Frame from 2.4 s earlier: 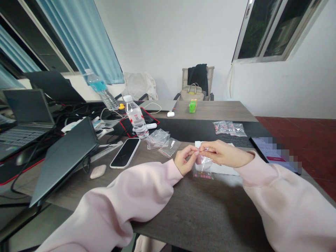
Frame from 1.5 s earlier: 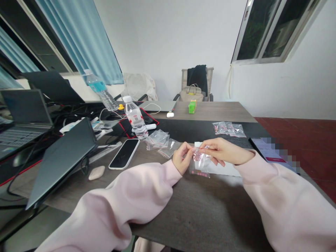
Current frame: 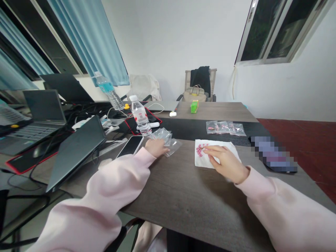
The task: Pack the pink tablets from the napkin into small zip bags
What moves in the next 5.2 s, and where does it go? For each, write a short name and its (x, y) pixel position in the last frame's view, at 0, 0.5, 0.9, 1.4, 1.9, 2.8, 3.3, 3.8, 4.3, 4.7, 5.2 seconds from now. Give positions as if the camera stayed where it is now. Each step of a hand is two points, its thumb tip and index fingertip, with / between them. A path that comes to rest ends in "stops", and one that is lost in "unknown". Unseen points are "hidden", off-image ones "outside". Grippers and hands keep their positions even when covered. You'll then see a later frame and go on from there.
small clear zip bag: (173, 146) (175, 147) (193, 156) (201, 157) (204, 165) (196, 156) (194, 150) (194, 148) (197, 150) (191, 144) (195, 148)
left hand: (169, 149)/(163, 145) (178, 152)/(172, 152) (191, 158)/(189, 164) (197, 155)/(197, 162) (211, 181)/(208, 149) (205, 163)/(201, 150) (202, 155)/(196, 140) (202, 155)/(195, 140) (204, 159)/(199, 142) (198, 149)/(193, 136) (201, 153)/(198, 140)
right hand: (210, 155)/(201, 153) (199, 172)/(190, 170) (199, 169)/(193, 164) (203, 165)/(201, 167) (206, 168)/(204, 168) (208, 166)/(199, 153) (202, 155)/(204, 154) (202, 155)/(203, 156) (205, 150)/(202, 147) (201, 155)/(201, 156) (205, 150)/(200, 147)

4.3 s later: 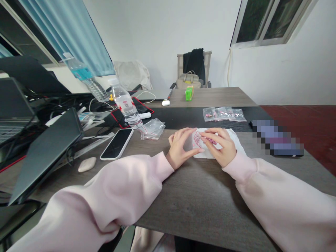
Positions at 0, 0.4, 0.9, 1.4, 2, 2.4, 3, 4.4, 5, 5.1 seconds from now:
small clear zip bag: (195, 140) (187, 134) (193, 138) (164, 120) (192, 135) (187, 134) (191, 136) (186, 133) (194, 138) (194, 138)
left hand: (203, 150)/(196, 131) (195, 139)/(189, 124) (199, 143)/(195, 129) (164, 114)/(165, 111) (198, 142)/(193, 127) (196, 139)/(191, 126) (198, 143)/(194, 128) (194, 137)/(190, 125) (201, 149)/(198, 130) (201, 150)/(198, 130)
right hand: (204, 140)/(200, 136) (199, 146)/(199, 146) (204, 139)/(198, 136) (176, 151)/(170, 150) (200, 129)/(196, 130) (208, 128)/(203, 128) (213, 135)/(211, 134) (200, 144)/(198, 145) (201, 140)/(199, 140) (203, 138)/(199, 138)

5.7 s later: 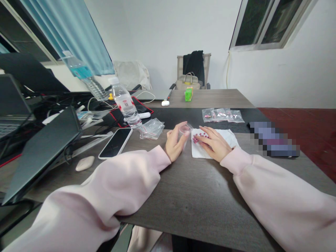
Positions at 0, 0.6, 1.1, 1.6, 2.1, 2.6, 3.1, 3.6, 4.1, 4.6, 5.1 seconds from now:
small clear zip bag: (187, 137) (181, 136) (184, 135) (194, 140) (193, 142) (193, 143) (190, 151) (193, 158) (190, 158) (194, 144) (199, 145)
right hand: (201, 142)/(194, 138) (203, 143)/(202, 142) (202, 139)/(203, 140) (206, 139)/(205, 139) (204, 145)/(198, 142) (202, 147)/(196, 142) (199, 149)/(200, 151) (205, 141)/(204, 146) (205, 141)/(205, 146) (197, 150)/(203, 150) (207, 136)/(208, 143)

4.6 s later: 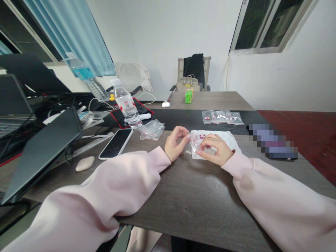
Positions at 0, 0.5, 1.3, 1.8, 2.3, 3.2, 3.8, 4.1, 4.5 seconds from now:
small clear zip bag: (194, 145) (198, 146) (198, 159) (199, 164) (201, 168) (200, 167) (196, 165) (195, 162) (194, 160)
left hand: (191, 136)/(187, 134) (193, 137)/(191, 142) (196, 142)/(192, 148) (198, 148)/(196, 153) (198, 150)/(197, 153) (197, 150)/(197, 153) (197, 148)/(196, 152) (196, 146)/(195, 153) (195, 142)/(192, 150)
right hand: (197, 151)/(203, 152) (207, 138)/(208, 145) (203, 145)/(204, 150) (202, 148)/(201, 151) (201, 151)/(201, 154) (201, 150)/(198, 153) (199, 149)/(198, 152) (199, 148)/(207, 154) (199, 149)/(210, 156)

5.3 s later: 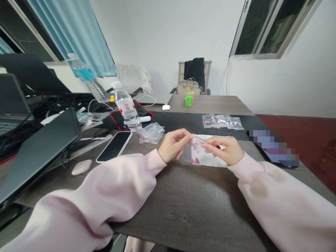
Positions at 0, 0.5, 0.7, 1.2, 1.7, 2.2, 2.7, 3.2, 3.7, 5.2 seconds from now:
small clear zip bag: (198, 151) (202, 106) (203, 120) stops
small clear zip bag: hidden hidden hidden hidden (152, 132) (170, 140) (184, 164) (186, 168) (190, 161) (193, 146)
left hand: (195, 135)/(191, 142) (200, 107)/(200, 111) (200, 125)/(201, 126) (179, 128)/(180, 126) (146, 137)/(150, 133) (173, 141)/(166, 147) (189, 151)/(180, 166) (191, 154)/(183, 171) (201, 175)/(192, 148) (199, 152)/(193, 138)
right hand: (202, 146)/(204, 150) (210, 110)/(206, 110) (213, 124)/(208, 124) (219, 127)/(209, 123) (207, 150)/(199, 143) (194, 170)/(186, 164) (188, 163)/(186, 157) (187, 165)/(192, 165) (192, 168)/(190, 165) (199, 150)/(199, 150)

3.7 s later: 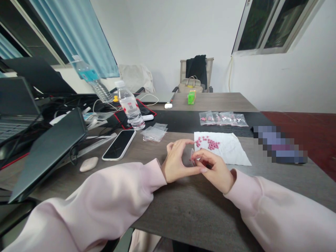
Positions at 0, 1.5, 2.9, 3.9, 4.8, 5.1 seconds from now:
small clear zip bag: (193, 157) (196, 143) stops
left hand: (205, 172)/(195, 145) (202, 149)/(196, 135) (205, 155)/(199, 135) (200, 148)/(197, 133) (202, 151)/(199, 134) (202, 150)/(199, 134)
right hand: (196, 164)/(193, 161) (202, 147)/(202, 147) (205, 141)/(206, 143) (211, 145)/(213, 147) (210, 146)/(212, 148) (211, 149)/(214, 152)

